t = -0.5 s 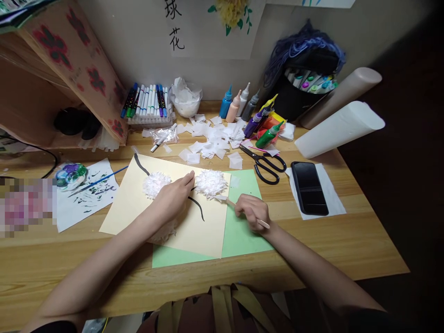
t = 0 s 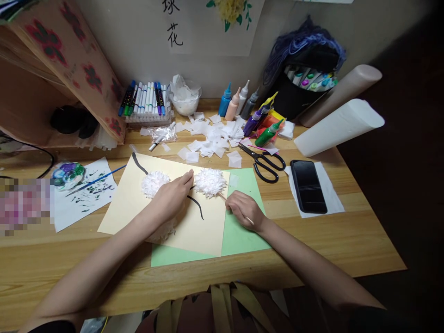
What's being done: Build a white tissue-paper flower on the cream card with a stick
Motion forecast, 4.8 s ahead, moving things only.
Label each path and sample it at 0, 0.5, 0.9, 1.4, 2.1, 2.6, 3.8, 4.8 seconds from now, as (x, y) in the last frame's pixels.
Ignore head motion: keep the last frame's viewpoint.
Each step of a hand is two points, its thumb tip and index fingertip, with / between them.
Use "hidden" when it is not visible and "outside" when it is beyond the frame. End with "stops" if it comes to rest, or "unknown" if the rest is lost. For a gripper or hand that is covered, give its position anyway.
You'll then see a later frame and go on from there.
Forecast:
wooden craft stick: (236, 208) (239, 209) (246, 212) (251, 208) (245, 207) (246, 211) (247, 208) (243, 202)
left hand: (176, 193)/(195, 180) (177, 192)/(195, 181) (183, 190)/(194, 181) (212, 200)/(211, 203) (216, 197)/(213, 200) (216, 194)/(212, 195) (201, 191)/(204, 196) (214, 204)/(212, 211)
right hand: (230, 204)/(227, 212) (236, 206)/(233, 216) (245, 208)/(240, 221) (254, 197)/(243, 217) (240, 204)/(236, 210) (242, 207)/(241, 217) (244, 200)/(240, 212) (239, 197)/(239, 207)

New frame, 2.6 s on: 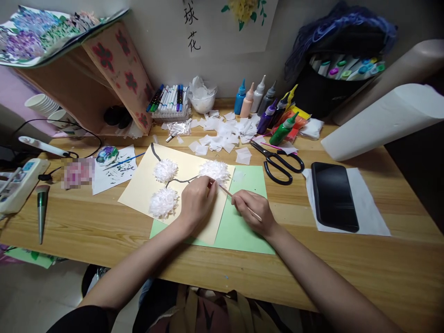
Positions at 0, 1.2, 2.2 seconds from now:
wooden craft stick: (240, 203) (242, 201) (239, 194)
left hand: (215, 183)/(212, 185) (201, 179)/(204, 185) (212, 193)/(208, 198)
right hand: (236, 198)/(234, 208) (240, 191)/(235, 204) (235, 188)/(235, 199)

